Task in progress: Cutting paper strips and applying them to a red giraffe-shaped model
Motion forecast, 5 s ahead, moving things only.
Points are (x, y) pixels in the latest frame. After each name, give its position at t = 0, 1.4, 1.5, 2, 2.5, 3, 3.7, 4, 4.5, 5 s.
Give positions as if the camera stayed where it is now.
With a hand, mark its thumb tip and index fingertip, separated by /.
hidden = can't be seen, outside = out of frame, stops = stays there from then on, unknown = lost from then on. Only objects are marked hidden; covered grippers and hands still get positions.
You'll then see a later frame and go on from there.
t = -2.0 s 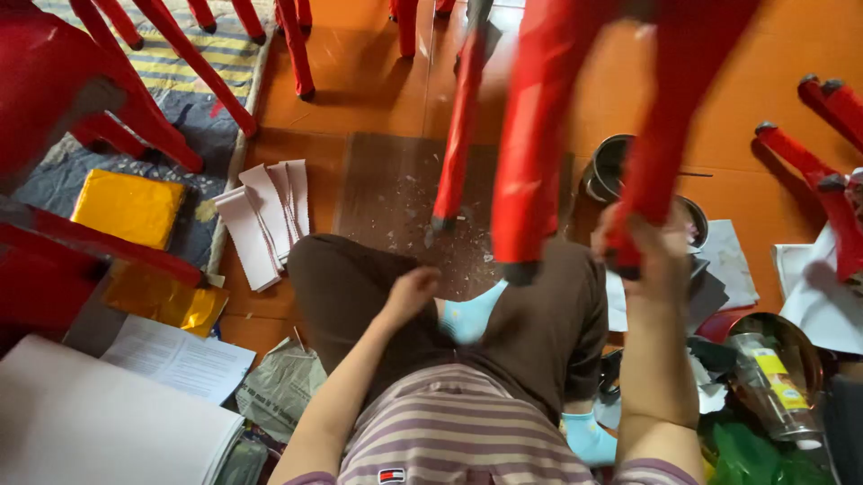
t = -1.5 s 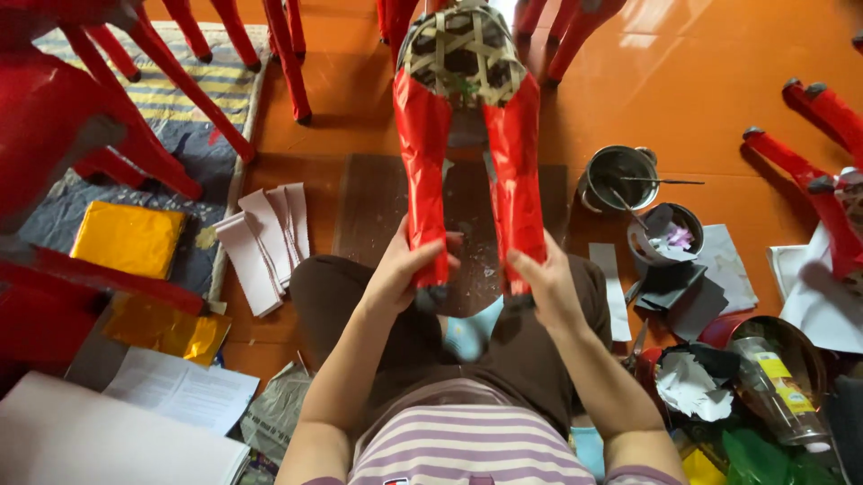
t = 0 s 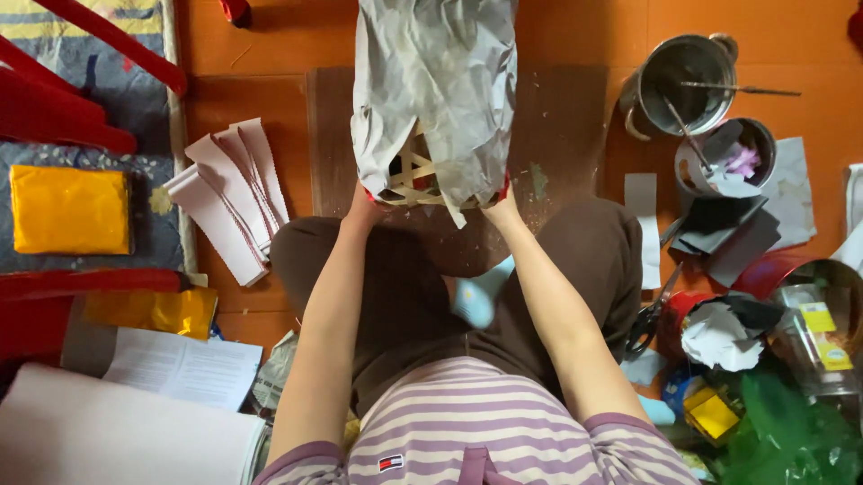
unfinished bamboo giraffe model with red legs: (434, 108) outside outside (292, 97) (253, 196) (218, 137) outside outside outside outside
left hand: (434, 173)/(423, 153) (398, 163)/(383, 135) (394, 168)/(378, 132) (272, 335)/(231, 296) outside/(204, 427) (227, 347)/(207, 285) (264, 114)/(234, 89) (268, 54)/(241, 45) (266, 3)/outside outside
right hand: (463, 197)/(480, 166) (445, 168)/(457, 145) (451, 169)/(459, 155) (366, 350)/(365, 315) (396, 470)/(381, 407) (366, 318)/(356, 277) (337, 91)/(330, 63) (313, 28)/(333, 14) outside outside

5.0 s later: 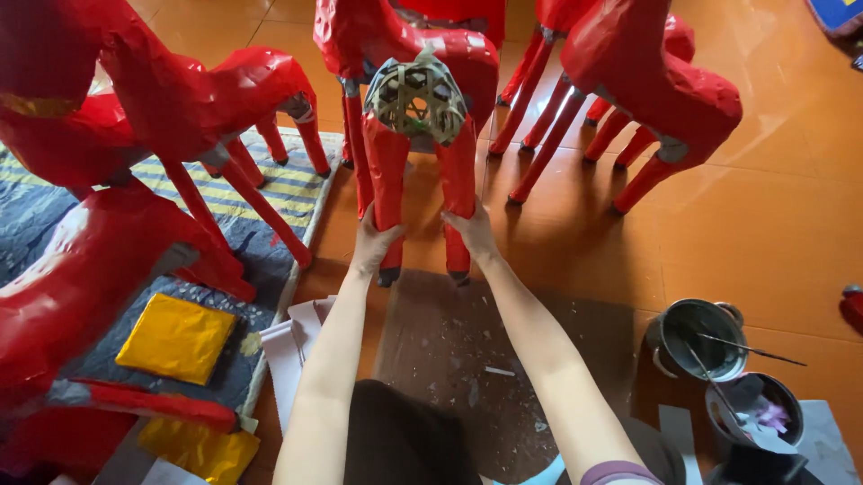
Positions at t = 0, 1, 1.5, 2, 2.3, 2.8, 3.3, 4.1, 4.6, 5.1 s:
unfinished bamboo giraffe model with red legs: (418, 135) (425, 97) (432, 127) (420, 223) (346, 271) (377, 272) (386, 289) (383, 279) stops
folded paper strip with serrated edge: hidden hidden hidden hidden hidden hidden hidden (300, 369) (258, 377) (533, 475)
finished red giraffe model: (411, 40) (420, 22) (369, 64) hidden hidden hidden hidden hidden hidden hidden
left hand: (406, 228)/(385, 197) (413, 184)/(394, 161) (417, 250)/(400, 225) (376, 363)/(357, 320) (340, 413)/(314, 375) (355, 383)/(326, 352) (327, 396)/(303, 366) (301, 423)/(302, 428) (276, 396)/(247, 378) outside
right hand: (436, 212)/(452, 194) (440, 174)/(449, 162) (476, 236)/(485, 206) (448, 370)/(464, 328) (396, 417)/(421, 345) (411, 403)/(439, 356) (441, 413)/(454, 365) (530, 450)/(527, 442) (496, 462)/(489, 441) (539, 450)/(547, 416)

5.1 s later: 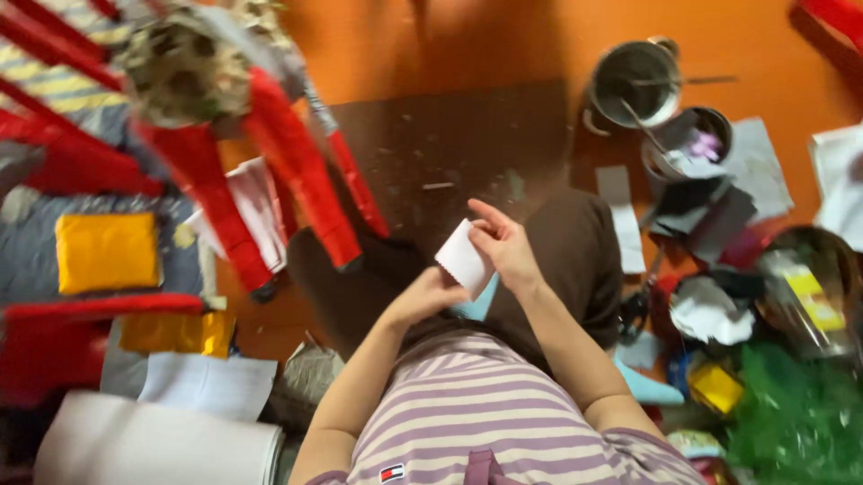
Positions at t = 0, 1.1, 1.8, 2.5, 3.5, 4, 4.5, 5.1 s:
red-and-white paper strip: (619, 218) (619, 218) (621, 205) (541, 146) (438, 172) stops
folded paper strip with serrated edge: (465, 257) (453, 226) (454, 236) (476, 256) (460, 216) (456, 206) (449, 226) (458, 248)
gold-handled scissors: hidden hidden (655, 224) (655, 224) (640, 217) (648, 221) (515, 280) (516, 289)
left hand: (480, 294)/(483, 277) (446, 199)/(459, 205) (453, 219)/(459, 212) (478, 250)/(475, 237) (460, 214)/(456, 181) (448, 192)/(437, 157) (446, 213)/(439, 177) (455, 246)/(463, 213)
right hand: (468, 235)/(471, 203) (626, 271)/(626, 263) (633, 248)/(636, 255) (523, 157)/(526, 150) (605, 232)/(644, 219) (623, 247)/(659, 221) (534, 295)/(491, 265) (539, 267)/(502, 282)

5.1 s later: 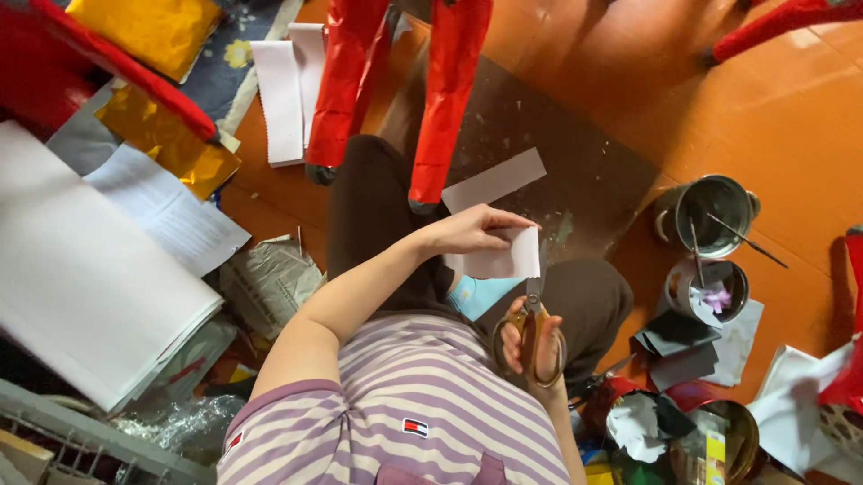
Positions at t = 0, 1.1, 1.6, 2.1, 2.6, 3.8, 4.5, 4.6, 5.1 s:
folded paper strip with serrated edge: (506, 253) (533, 244) (501, 247) (491, 239) (490, 244) (503, 241) (534, 214) stops
gold-handled scissors: (531, 321) (585, 271) (516, 300) (537, 299) (523, 302) (594, 213) stops
thin glue brush: (696, 252) (696, 252) (696, 252) (696, 252) (696, 252) (696, 252) (695, 235) (694, 229) (677, 229)
left hand: (503, 250)/(532, 228) (504, 232)/(506, 231) (526, 226)/(536, 224) (517, 232)/(507, 234) (479, 251)/(486, 253) (514, 246)/(502, 237) (470, 202)/(472, 174) (471, 202)/(469, 171) (466, 207)/(463, 203)
right hand: (561, 316)/(514, 304) (552, 267)/(588, 253) (499, 317)/(509, 290) (555, 316)/(526, 277) (551, 297)/(510, 291) (536, 228)/(540, 214) (688, 274)/(688, 264) (673, 259)/(675, 259) (641, 248)/(634, 243)

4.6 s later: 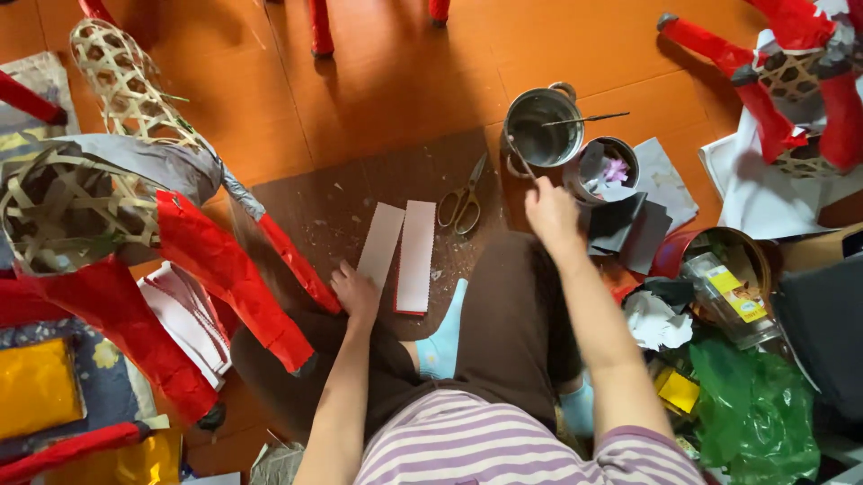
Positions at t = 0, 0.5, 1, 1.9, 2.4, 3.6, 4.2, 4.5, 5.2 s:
red-and-white paper strip: (380, 245) (375, 263) (368, 263) (360, 261) (361, 260) (361, 269) (383, 313) (254, 329) (285, 285)
thin glue brush: (522, 160) (516, 168) (368, 275) (406, 324) (371, 273) (500, 171) (536, 183) (555, 190) (555, 190)
left hand: (369, 280)/(343, 263) (370, 287)/(367, 283) (372, 286)/(370, 283) (370, 288)/(367, 291) (375, 290)/(377, 290) (381, 313)/(380, 302) (374, 322)/(372, 323) (186, 378)/(173, 381) (274, 292)/(268, 286)
right hand: (533, 192)/(536, 189) (511, 199)/(503, 201) (402, 295)/(393, 278) (441, 345)/(434, 335) (409, 302)/(396, 279) (494, 195)/(491, 190) (397, 318)/(386, 301) (331, 292)/(329, 286) (342, 269)/(339, 220)

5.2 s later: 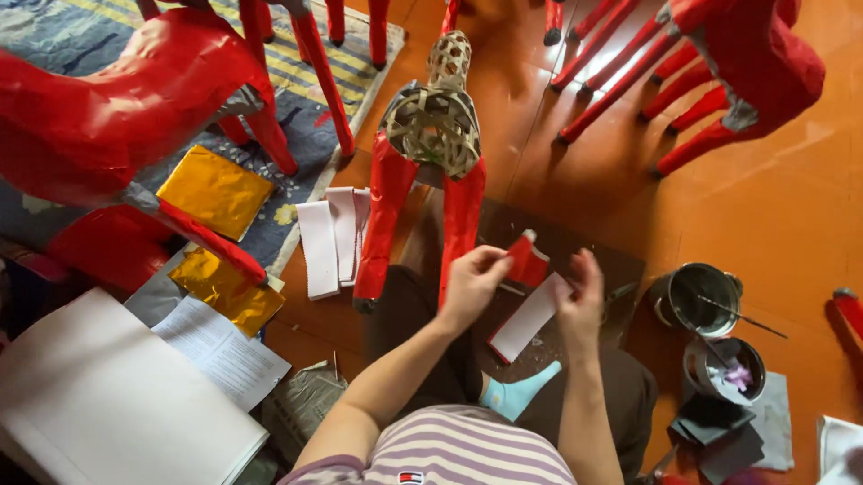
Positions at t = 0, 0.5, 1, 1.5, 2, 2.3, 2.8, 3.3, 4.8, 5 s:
red-and-white paper strip: (525, 261) (516, 223) (486, 193) (429, 191) (437, 172) (451, 166) (450, 166) (457, 164) (459, 176) (461, 176)
left hand: (512, 260)/(511, 254) (453, 239)/(451, 228) (456, 189)/(468, 192) (432, 199)/(431, 178) (445, 173)/(431, 151) (455, 167)/(442, 135) (458, 169)/(440, 138) (470, 187)/(455, 144) (489, 257)/(440, 222) (489, 277)/(442, 242)
right hand: (553, 282)/(583, 249) (523, 221)/(511, 225) (489, 194)/(468, 203) (486, 176)/(488, 155) (473, 169)/(477, 144) (461, 179)/(477, 143) (466, 174)/(500, 133) (451, 194)/(463, 186) (477, 169)/(476, 163) (484, 177)/(481, 167)

